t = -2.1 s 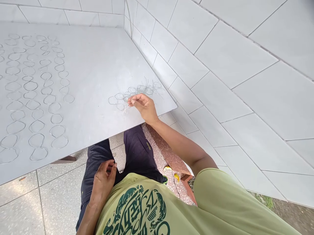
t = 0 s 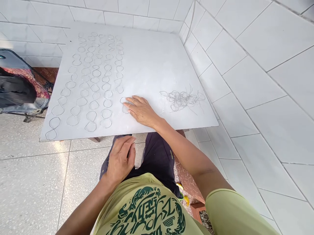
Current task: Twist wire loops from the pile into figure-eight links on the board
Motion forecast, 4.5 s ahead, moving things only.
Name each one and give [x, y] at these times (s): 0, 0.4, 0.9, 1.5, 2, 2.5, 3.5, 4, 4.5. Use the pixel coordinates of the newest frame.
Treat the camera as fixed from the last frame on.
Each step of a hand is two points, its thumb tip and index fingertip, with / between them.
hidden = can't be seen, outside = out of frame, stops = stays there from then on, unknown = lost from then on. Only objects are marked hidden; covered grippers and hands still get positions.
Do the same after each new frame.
figure-eight wire link: [125, 105] [120, 102] [118, 104] [120, 103] [119, 103] [119, 99] stops
tangled pile of wire loops: [182, 99] [182, 99] [182, 99] [182, 99] [182, 99] [182, 99] [188, 96] [184, 91] [186, 93]
left hand: [133, 146]/[137, 139] [133, 133]/[136, 126] [133, 127]/[131, 118] [137, 119]/[130, 110] [132, 119]/[127, 108] [131, 120]/[130, 110] [131, 120]/[131, 110] [131, 120]/[131, 109] [162, 109]/[156, 102]
right hand: [131, 111]/[123, 105] [126, 107]/[118, 101] [142, 110]/[136, 102] [143, 113]/[138, 109] [144, 113]/[138, 109] [177, 90]/[173, 90] [195, 81]/[194, 93] [197, 70]/[196, 82] [191, 64]/[192, 76]

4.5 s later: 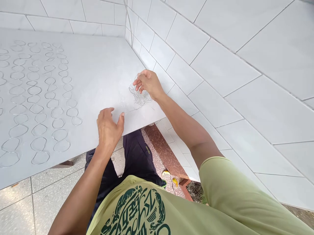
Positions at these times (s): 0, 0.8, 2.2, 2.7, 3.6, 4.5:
figure-eight wire link: hidden hidden [119, 108] [108, 126] [84, 142] [79, 134]
left hand: [123, 115]/[115, 109] [135, 104]/[130, 96] [115, 105]/[119, 110] [100, 117]/[102, 122] [102, 166]/[91, 159] [118, 159]/[119, 148]
right hand: [134, 70]/[139, 80] [129, 91]/[132, 86] [124, 91]/[126, 94] [113, 128]/[117, 132] [89, 140]/[94, 145] [148, 112]/[145, 110]

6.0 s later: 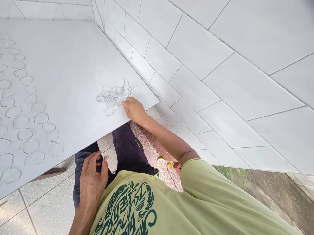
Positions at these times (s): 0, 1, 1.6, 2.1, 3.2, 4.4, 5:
thin bent wire piece: hidden [136, 81] [114, 91] [92, 127] [98, 138] [99, 139] [100, 142]
left hand: [106, 159]/[102, 153] [105, 161]/[101, 156] [104, 137]/[103, 131] [82, 129]/[92, 134] [93, 135]/[94, 132] [103, 140]/[101, 147] [99, 141]/[103, 145]
right hand: [124, 105]/[124, 110] [137, 74]/[142, 75] [111, 72]/[118, 81] [92, 122]/[95, 118] [102, 130]/[92, 127] [94, 130]/[97, 134] [100, 127]/[102, 132]

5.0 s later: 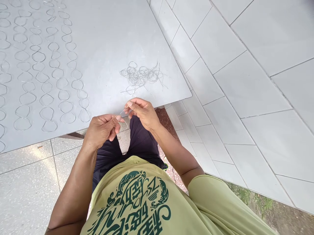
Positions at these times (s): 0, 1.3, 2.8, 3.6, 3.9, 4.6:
thin bent wire piece: [123, 117] [122, 130] [123, 135] [123, 131] [123, 132] [123, 122]
left hand: [122, 117]/[124, 122] [123, 125]/[122, 128] [127, 137]/[124, 139] [125, 134]/[123, 139] [125, 134]/[124, 137] [126, 124]/[124, 121]
right hand: [127, 102]/[126, 109] [132, 109]/[132, 117] [132, 118]/[139, 127] [129, 119]/[125, 118] [128, 118]/[124, 120] [130, 109]/[128, 108]

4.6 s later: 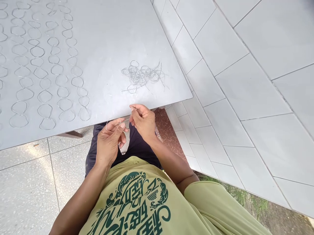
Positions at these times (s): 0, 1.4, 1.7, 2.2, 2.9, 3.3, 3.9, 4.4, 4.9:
thin bent wire piece: [123, 121] [120, 128] [119, 122] [116, 127] [119, 128] [118, 127] [117, 134] stops
left hand: [126, 124]/[125, 121] [124, 126]/[124, 130] [119, 121]/[119, 124] [111, 118]/[116, 126] [117, 121]/[121, 131] [108, 118]/[116, 126] [112, 125]/[117, 135] [116, 129]/[119, 137] [115, 129]/[118, 135]
right hand: [131, 108]/[129, 108] [124, 122]/[119, 116] [123, 117]/[120, 122] [125, 124]/[116, 122] [124, 127]/[117, 126] [125, 121]/[123, 127] [120, 124]/[128, 133] [121, 127]/[132, 133] [119, 127]/[126, 135]

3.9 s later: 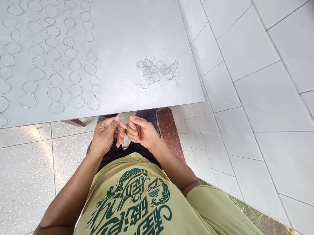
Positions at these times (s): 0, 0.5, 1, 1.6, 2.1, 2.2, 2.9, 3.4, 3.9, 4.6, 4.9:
left hand: [121, 117]/[124, 128] [124, 122]/[126, 130] [123, 121]/[124, 128] [122, 122]/[126, 129] [129, 134]/[123, 122] [129, 135]/[125, 125] [129, 136]/[127, 131] [125, 128]/[126, 126] [121, 127]/[123, 127] [124, 130]/[123, 132] [123, 131]/[122, 134]
right hand: [129, 117]/[136, 128] [129, 120]/[138, 128] [127, 120]/[133, 129] [125, 119]/[133, 129] [127, 117]/[136, 125] [127, 117]/[137, 126] [128, 122]/[138, 126] [125, 123]/[135, 130] [130, 120]/[128, 129] [131, 117]/[132, 125] [129, 121]/[124, 121]

